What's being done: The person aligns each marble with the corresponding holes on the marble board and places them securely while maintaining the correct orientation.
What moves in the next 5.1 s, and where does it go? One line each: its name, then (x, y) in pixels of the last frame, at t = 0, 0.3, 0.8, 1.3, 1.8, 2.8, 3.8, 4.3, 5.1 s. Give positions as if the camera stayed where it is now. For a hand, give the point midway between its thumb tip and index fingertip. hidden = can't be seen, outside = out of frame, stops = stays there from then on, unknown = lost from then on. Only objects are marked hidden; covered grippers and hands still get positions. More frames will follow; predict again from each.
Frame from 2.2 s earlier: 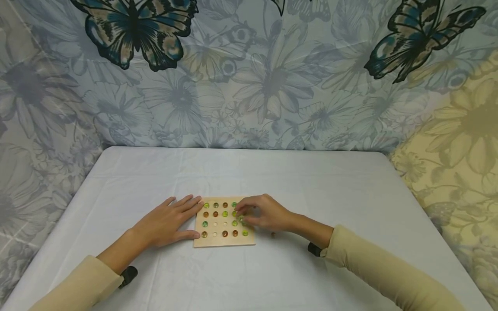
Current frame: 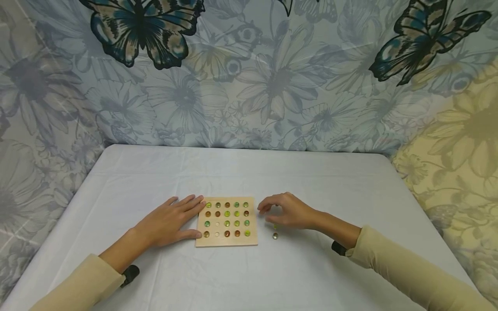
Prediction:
green glass marble: (275, 227) (275, 227) (275, 227) (275, 227) (275, 226) (263, 223) (232, 221) (221, 223) (217, 224)
right hand: (268, 217) (278, 223) (280, 226) (281, 226) (279, 226) (268, 221) (235, 219) (225, 220) (221, 220)

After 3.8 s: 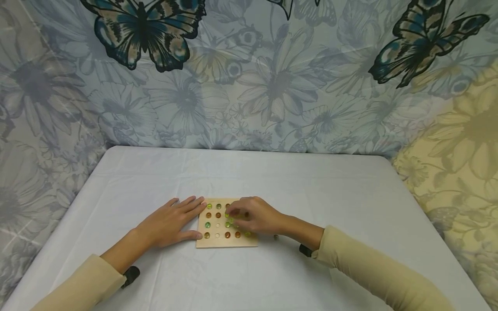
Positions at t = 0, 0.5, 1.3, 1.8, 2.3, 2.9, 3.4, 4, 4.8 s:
green glass marble: (233, 222) (221, 223) stops
dark glass marble: (275, 237) (275, 237) (275, 237) (275, 237) (275, 237) (275, 237) (275, 237) (274, 236) (263, 232)
right hand: (236, 220) (225, 221) (222, 221) (239, 218) (264, 226) (279, 237) (281, 238) (280, 237) (267, 232)

